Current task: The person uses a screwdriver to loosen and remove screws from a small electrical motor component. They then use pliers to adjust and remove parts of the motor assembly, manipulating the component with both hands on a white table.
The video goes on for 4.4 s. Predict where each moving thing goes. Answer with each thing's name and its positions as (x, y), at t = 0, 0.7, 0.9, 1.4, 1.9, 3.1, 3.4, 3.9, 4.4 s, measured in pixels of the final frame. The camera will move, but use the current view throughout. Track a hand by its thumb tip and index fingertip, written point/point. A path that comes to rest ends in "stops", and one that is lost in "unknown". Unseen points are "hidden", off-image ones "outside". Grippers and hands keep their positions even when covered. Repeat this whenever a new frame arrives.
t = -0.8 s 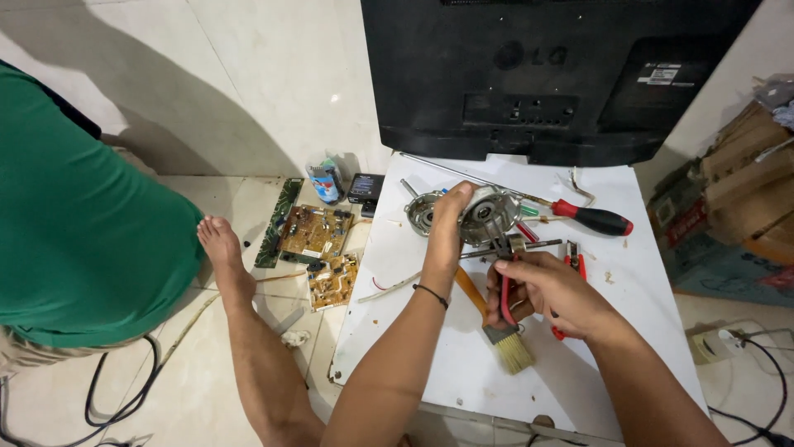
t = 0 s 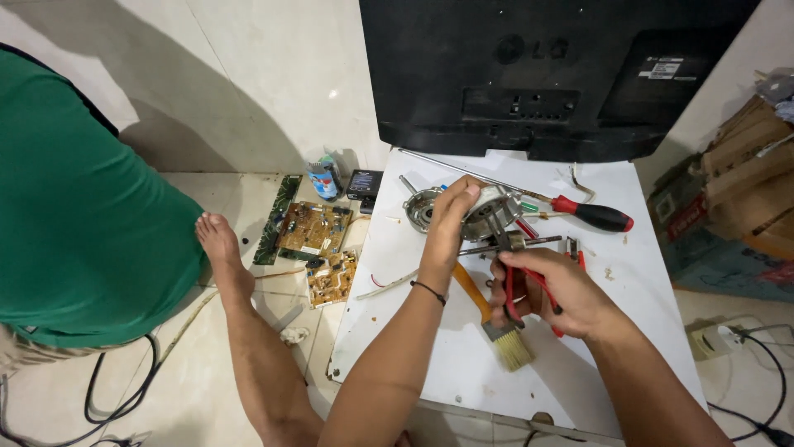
round silver motor housing: (489, 211) (486, 210) (485, 207) (483, 213) (489, 220) (490, 221) (475, 202) (472, 196) (497, 204)
left hand: (474, 185)/(487, 200) (471, 182)/(485, 185) (470, 174)/(470, 172) (466, 173)/(482, 183) (472, 184)/(480, 188) (484, 191)/(491, 211) (453, 170)/(461, 167) (442, 173)/(468, 171) (481, 186)/(503, 181)
right hand: (502, 250)/(506, 274) (493, 251)/(499, 278) (492, 252)/(495, 279) (495, 258)/(495, 287) (502, 257)/(496, 286) (507, 246)/(512, 278) (497, 253)/(495, 273) (494, 262)/(494, 295) (497, 258)/(505, 297)

